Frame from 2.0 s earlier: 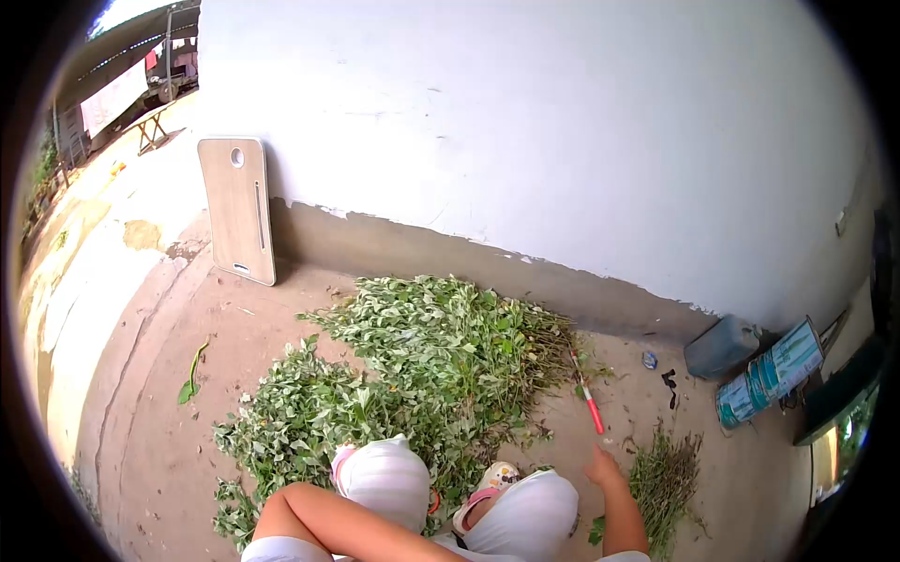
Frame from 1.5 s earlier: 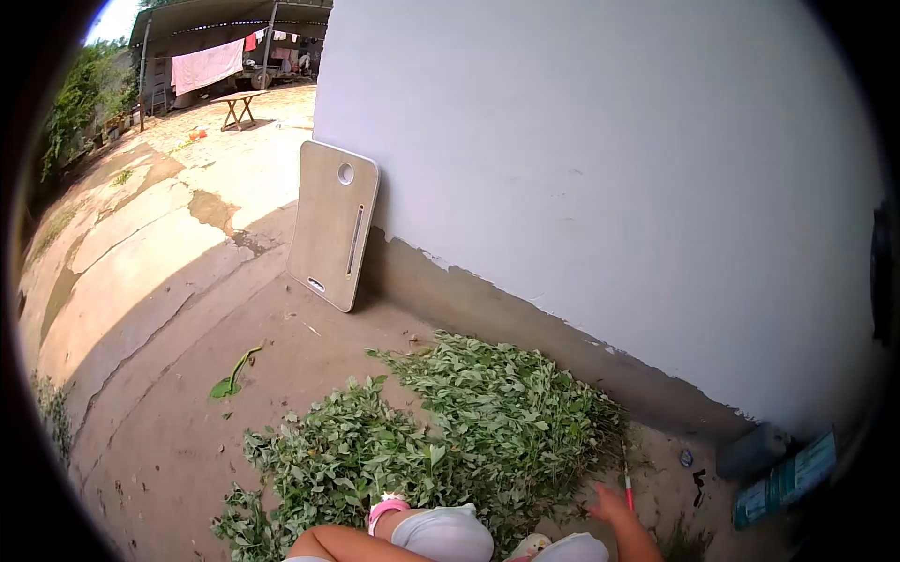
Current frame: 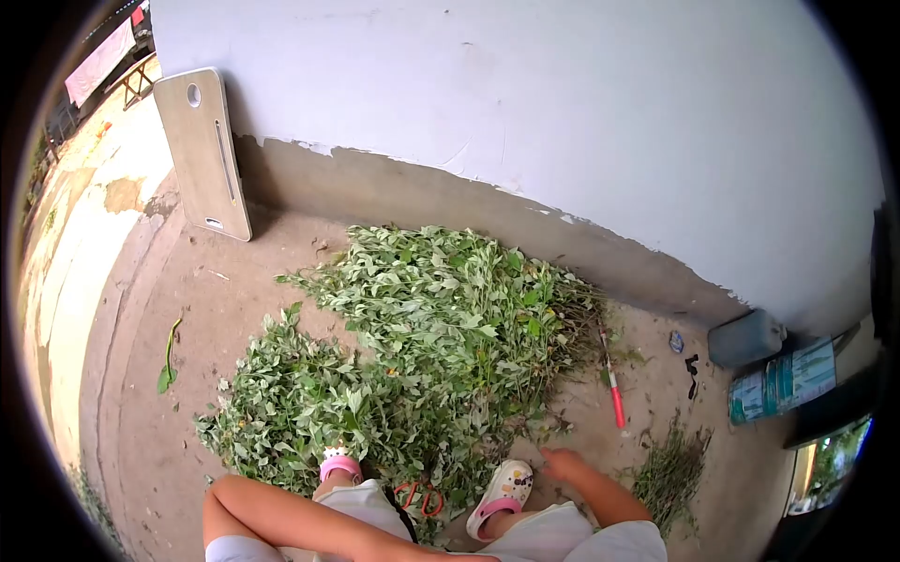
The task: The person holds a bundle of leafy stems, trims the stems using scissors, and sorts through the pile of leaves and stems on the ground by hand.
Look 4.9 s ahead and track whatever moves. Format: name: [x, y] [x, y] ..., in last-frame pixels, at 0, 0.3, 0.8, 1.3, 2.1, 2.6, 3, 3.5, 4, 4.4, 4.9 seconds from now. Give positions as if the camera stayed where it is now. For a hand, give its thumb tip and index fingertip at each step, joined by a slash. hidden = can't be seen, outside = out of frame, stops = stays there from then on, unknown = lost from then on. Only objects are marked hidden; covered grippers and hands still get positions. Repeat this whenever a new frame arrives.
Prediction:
bundle of leafy green stems: hidden hidden hidden hidden hidden [486, 327] [431, 383] [395, 367] [362, 359] [372, 354] [305, 318]
left hand: [505, 508]/[516, 482] outside outside [301, 493]/[304, 492] [363, 409]/[365, 408] [291, 412]/[299, 406] [409, 355]/[414, 330] [382, 340]/[375, 336] [357, 345]/[370, 341] [388, 353]/[402, 355] [303, 310]/[308, 330]
right hand: [543, 471]/[544, 451] [551, 463]/[549, 444] [567, 399]/[567, 396] [431, 406]/[420, 399] [491, 358]/[494, 357] [504, 352]/[506, 351] [468, 378]/[468, 374] [421, 389]/[420, 385] [461, 342]/[455, 343] [378, 390]/[377, 378] [408, 441]/[403, 416]

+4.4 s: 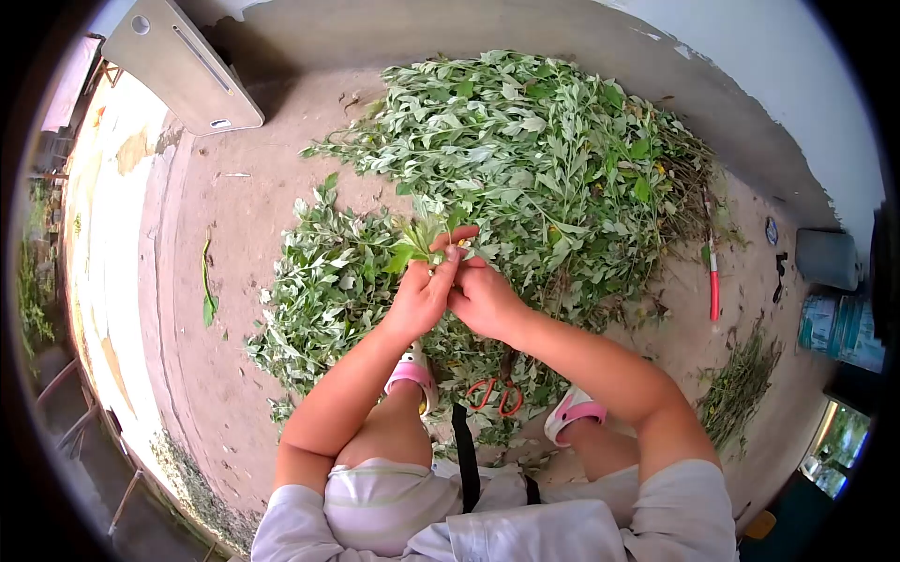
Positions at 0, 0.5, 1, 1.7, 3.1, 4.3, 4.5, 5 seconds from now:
bundle of leafy green stems: [427, 244] [310, 215] [322, 203] [416, 247] [376, 245] [386, 269] [390, 270] [446, 246]
left hand: [453, 246]/[476, 240] [306, 201]/[317, 233] [331, 203]/[343, 225] [446, 247]/[451, 257] [384, 241]/[393, 245] [397, 289]/[406, 286] [401, 285]/[409, 291] [478, 272]/[482, 255]
right hand: [442, 296]/[439, 277] [486, 351]/[480, 314] [601, 218]/[597, 217] [562, 210]/[550, 210] [618, 195]/[602, 200] [506, 327]/[496, 320] [517, 296]/[510, 288] [489, 284]/[491, 283]

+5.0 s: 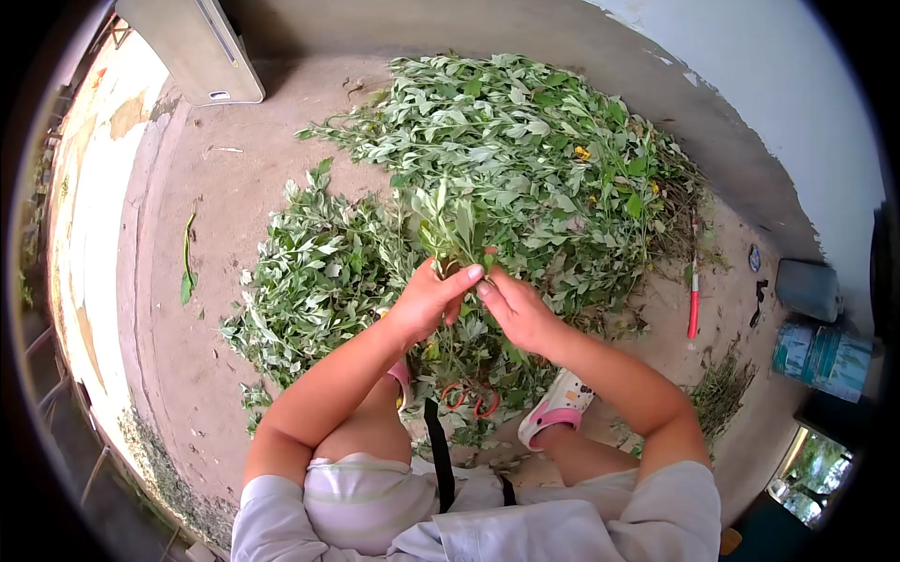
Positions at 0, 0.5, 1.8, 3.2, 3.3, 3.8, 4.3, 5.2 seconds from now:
bundle of leafy green stems: [446, 242] [421, 254] [400, 264] [375, 248] [379, 251] [373, 243] [358, 225] [352, 220]
left hand: [478, 270]/[480, 254] [443, 249]/[459, 253] [418, 239]/[439, 299] [387, 254]/[395, 273] [389, 262]/[394, 278] [382, 260]/[403, 272] [373, 230]/[384, 228] [386, 219]/[400, 230]
right hand: [486, 283]/[487, 283] [458, 294]/[455, 267] [502, 253]/[488, 263] [521, 318]/[506, 316] [533, 291]/[529, 292] [425, 326]/[437, 324] [455, 318]/[456, 309] [489, 287]/[492, 274]

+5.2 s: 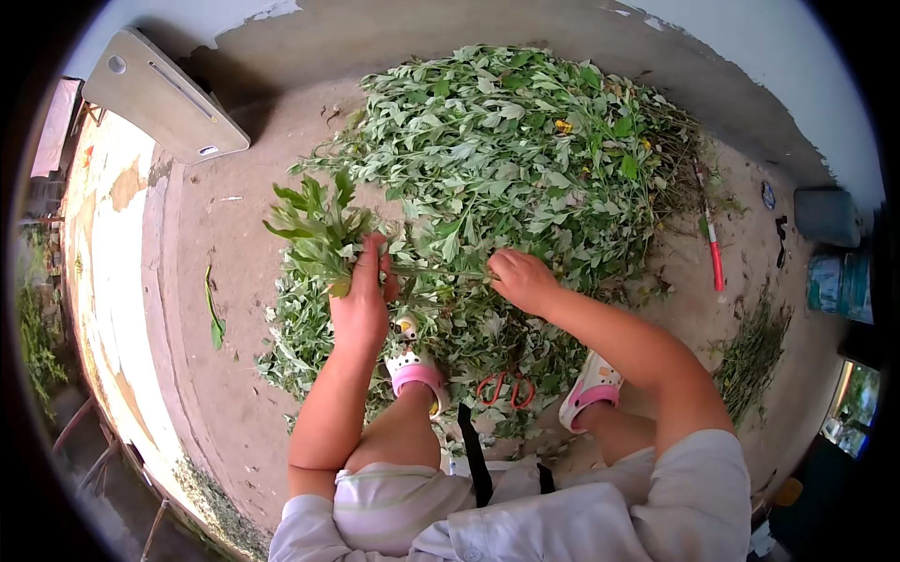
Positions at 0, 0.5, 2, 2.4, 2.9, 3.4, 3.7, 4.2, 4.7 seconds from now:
bundle of leafy green stems: [335, 246] [344, 241] [469, 170] [424, 232] [395, 253] [371, 278] [380, 278] [344, 291] [238, 296]
thin wispy weed stalk: hidden hidden hidden hidden [606, 175] [758, 226] [756, 292] hidden hidden
left hand: [365, 238]/[381, 245] [356, 233]/[364, 251] [478, 188]/[480, 255] [434, 231]/[440, 261] [399, 259]/[406, 285] [371, 284]/[380, 303] [383, 283]/[392, 304] [346, 284]/[359, 305] [224, 275]/[236, 297]
right hand: [492, 279]/[492, 266] [557, 254]/[549, 224] [632, 218]/[635, 222] [583, 309]/[586, 309] [604, 184]/[608, 182] [737, 215]/[718, 224] [762, 273]/[742, 276] [778, 371]/[783, 367] [414, 471]/[410, 469]

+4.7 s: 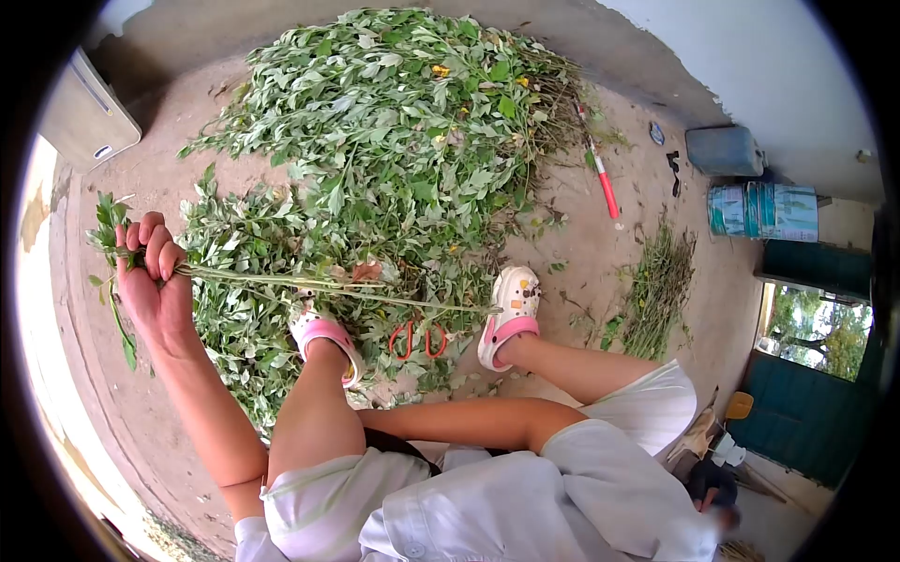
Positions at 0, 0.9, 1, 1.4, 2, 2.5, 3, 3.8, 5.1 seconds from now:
bundle of leafy green stems: [134, 246] [285, 206] [282, 204] [280, 212] [302, 214] [298, 219] [306, 214] [317, 217] [303, 216]
left hand: [121, 225]/[132, 246] [292, 213]/[302, 236] [290, 212]/[300, 236] [287, 221]/[297, 243] [311, 219]/[318, 241] [308, 225]/[314, 247] [313, 222]/[321, 244] [326, 226]/[333, 247] [320, 218]/[335, 216]
right hand: [348, 439]/[344, 440] [506, 204]/[501, 205] [557, 202]/[552, 202] [561, 237]/[562, 241] [532, 172]/[530, 174] [465, 265]/[466, 266] [449, 168]/[439, 160] [522, 131]/[520, 140] [337, 225]/[336, 225]

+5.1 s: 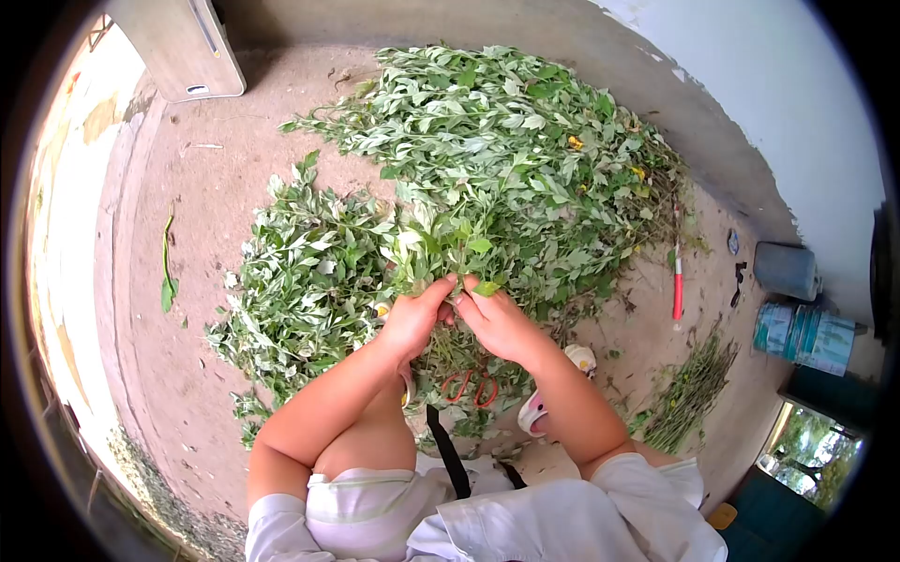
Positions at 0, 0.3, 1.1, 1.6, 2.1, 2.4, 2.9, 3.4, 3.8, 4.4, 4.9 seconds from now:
bundle of leafy green stems: [429, 264] [429, 273] [378, 256] [385, 249] [397, 236] [375, 249] [393, 239] [469, 263] [457, 285] [455, 271] [427, 255]
left hand: [447, 273]/[457, 272] [457, 301]/[458, 309] [393, 260]/[400, 274] [408, 255]/[417, 270] [426, 246]/[429, 249] [401, 265]/[405, 268] [406, 239]/[414, 268] [487, 308]/[489, 287] [495, 318]/[492, 307] [484, 300]/[484, 306] [451, 274]/[455, 280]
right hand: [465, 289]/[460, 285] [457, 302]/[455, 297] [500, 253]/[509, 237] [496, 203]/[489, 200] [438, 276]/[439, 263] [491, 309]/[497, 305] [589, 217]/[593, 206] [530, 281]/[522, 278] [519, 321]/[507, 271] [597, 265]/[595, 257] [478, 314]/[476, 302]

